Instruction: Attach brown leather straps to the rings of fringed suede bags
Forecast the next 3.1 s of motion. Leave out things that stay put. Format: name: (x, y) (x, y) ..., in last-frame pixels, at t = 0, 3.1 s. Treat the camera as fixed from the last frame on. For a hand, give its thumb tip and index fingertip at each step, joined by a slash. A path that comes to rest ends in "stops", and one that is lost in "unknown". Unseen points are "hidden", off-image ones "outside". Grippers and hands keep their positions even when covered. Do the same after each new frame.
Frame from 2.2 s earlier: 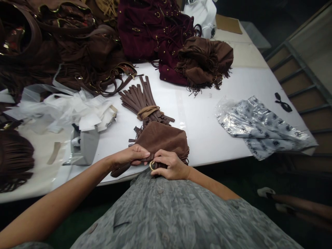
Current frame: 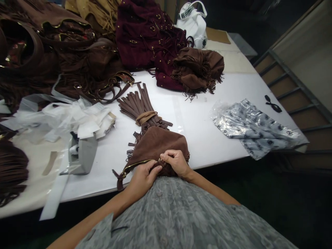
brown fringed suede bag: (158, 147) (184, 147)
brown leather strap: (127, 173) (173, 132)
left hand: (160, 165)/(158, 172) (171, 138)/(164, 143)
right hand: (160, 155)/(163, 162) (202, 132)/(195, 135)

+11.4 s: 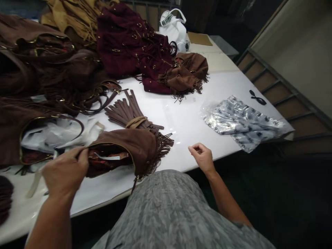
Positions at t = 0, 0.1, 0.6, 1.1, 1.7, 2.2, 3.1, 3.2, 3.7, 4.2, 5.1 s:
brown fringed suede bag: (127, 151) (127, 150) (129, 155) (143, 154) (163, 164) (158, 165) (163, 158) (163, 157) (166, 162) (164, 168) (164, 169)
brown leather strap: hidden hidden hidden hidden hidden hidden hidden hidden (133, 134) (114, 170) (131, 158)
left hand: (88, 149)/(86, 147) (90, 147)/(89, 146) (90, 159)/(86, 150) (73, 169)/(73, 161) (135, 159)/(132, 159) (130, 159)/(135, 159) unknown
right hand: (189, 148)/(190, 150) (167, 150)/(169, 140) (139, 141)/(130, 137) (161, 141)/(151, 136) (164, 155)/(159, 144) (138, 157)/(136, 156) unknown

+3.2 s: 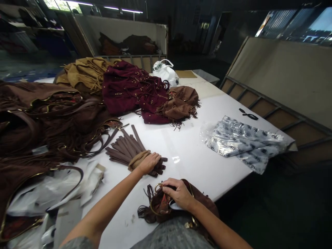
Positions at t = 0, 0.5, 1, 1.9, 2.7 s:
brown fringed suede bag: (176, 204) (181, 211) (181, 220) (180, 222) (178, 215)
brown leather strap: hidden (148, 194) (126, 240) (141, 214) outside
left hand: (159, 160)/(163, 160) (137, 185)/(139, 164) (136, 209)/(134, 205) (144, 213)/(147, 205) (146, 214)/(146, 220)
right hand: (162, 189)/(160, 187) (166, 192)/(163, 190) (166, 203)/(162, 200) (165, 206)/(161, 202) (155, 205)/(152, 205)

